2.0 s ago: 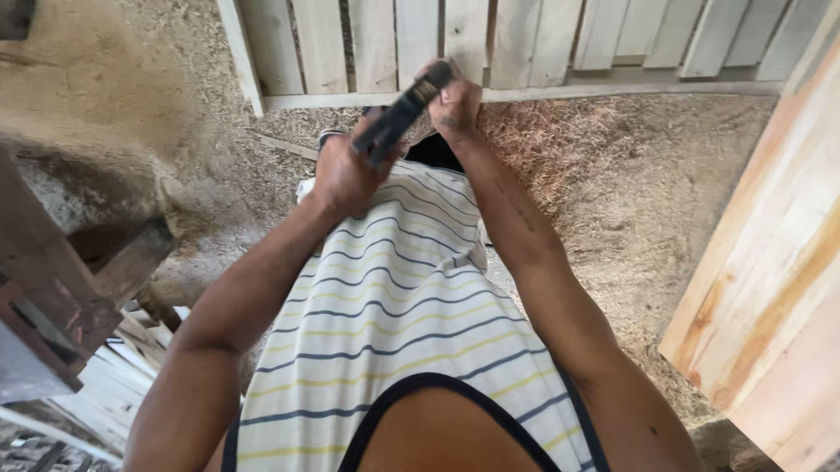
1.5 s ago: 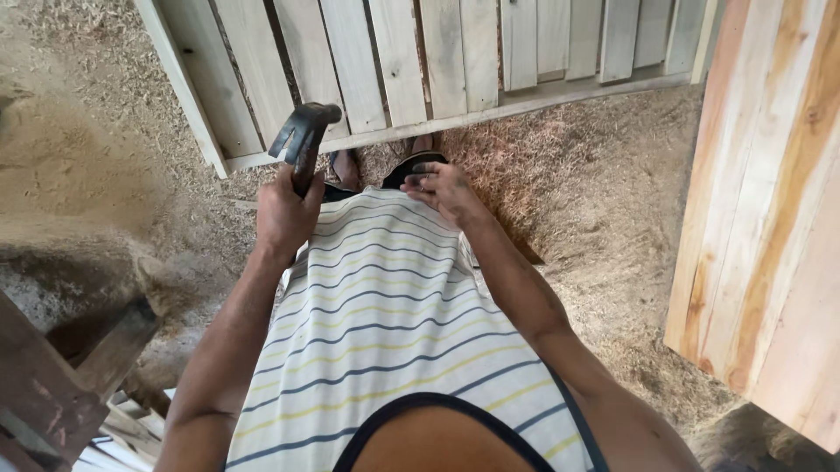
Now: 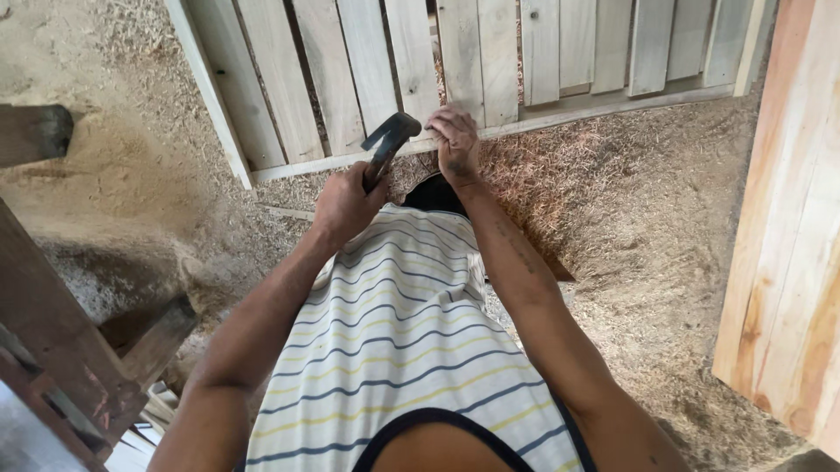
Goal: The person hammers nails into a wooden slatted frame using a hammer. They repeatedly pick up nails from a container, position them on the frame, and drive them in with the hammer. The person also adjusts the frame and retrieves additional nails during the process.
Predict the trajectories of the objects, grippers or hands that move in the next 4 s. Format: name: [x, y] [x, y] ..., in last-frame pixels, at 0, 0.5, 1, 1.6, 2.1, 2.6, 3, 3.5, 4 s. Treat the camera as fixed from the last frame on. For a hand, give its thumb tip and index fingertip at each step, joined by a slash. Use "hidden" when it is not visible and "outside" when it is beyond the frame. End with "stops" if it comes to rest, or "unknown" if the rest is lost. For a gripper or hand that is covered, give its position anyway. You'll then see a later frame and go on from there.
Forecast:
black claw hammer: [383, 152] [407, 151] [342, 91] [346, 89] [359, 86] [361, 88] [385, 110] [455, 120] [468, 131]
left hand: [387, 182]/[373, 185] [405, 167]/[390, 162] [363, 111]/[336, 88] [351, 119]/[324, 126] [366, 113]/[342, 130] [366, 113]/[350, 130] [396, 136]/[386, 147] [459, 150]/[437, 153] [464, 156]/[451, 144]
right hand: [429, 128]/[429, 126] [436, 118]/[432, 121] [451, 79]/[448, 69] outside unknown

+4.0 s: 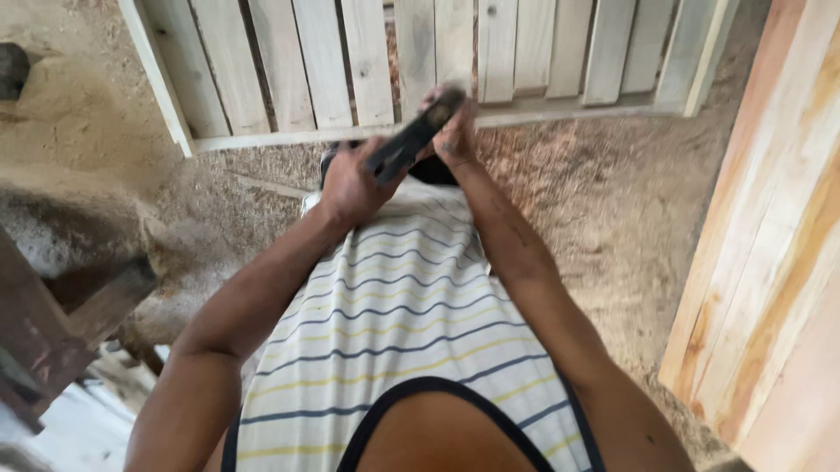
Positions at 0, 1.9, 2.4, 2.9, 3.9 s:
black claw hammer: [404, 144] [553, 15] [553, 15] [553, 15] [556, 7]
pale wooden slat: [416, 55] [419, 79] [421, 67] [411, 31] outside
left hand: [398, 169]/[386, 156] [430, 124]/[421, 112] [424, 119]/[423, 114] [419, 119]/[417, 113] [419, 161]/[415, 153]

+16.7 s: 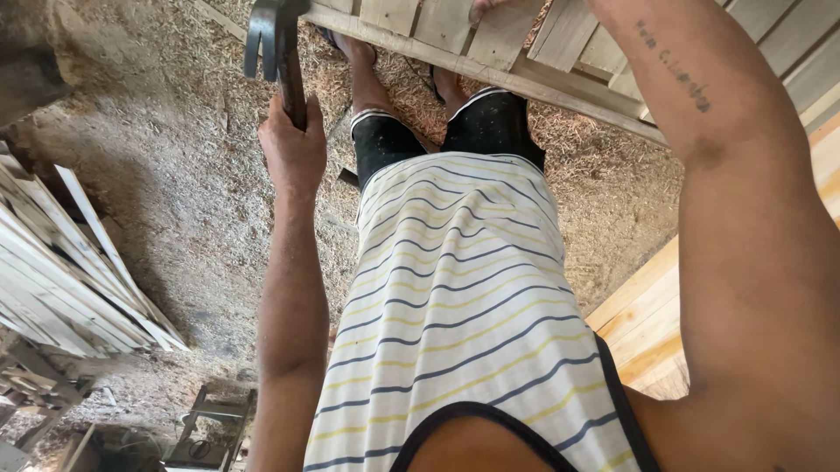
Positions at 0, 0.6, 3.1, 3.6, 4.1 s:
black claw hammer: [289, 72] [291, 75] [326, 147] [377, 171] [383, 79]
left hand: [312, 97]/[306, 111] [314, 104]/[308, 119] [344, 169]/[334, 175] [360, 152]/[351, 141] [378, 125]/[362, 116]

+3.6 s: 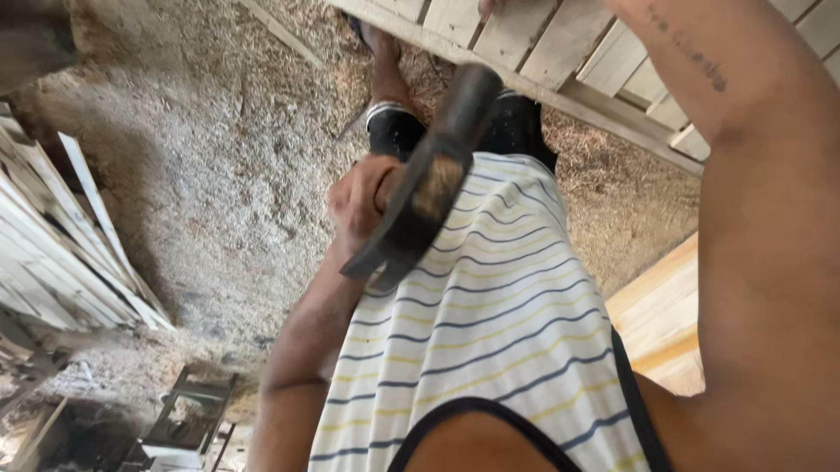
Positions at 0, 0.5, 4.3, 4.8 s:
black claw hammer: [417, 184] [426, 96] [264, 35] [274, 36]
left hand: [404, 165]/[395, 153] [416, 139]/[402, 129] [305, 82]/[297, 104] [295, 84]/[279, 91]

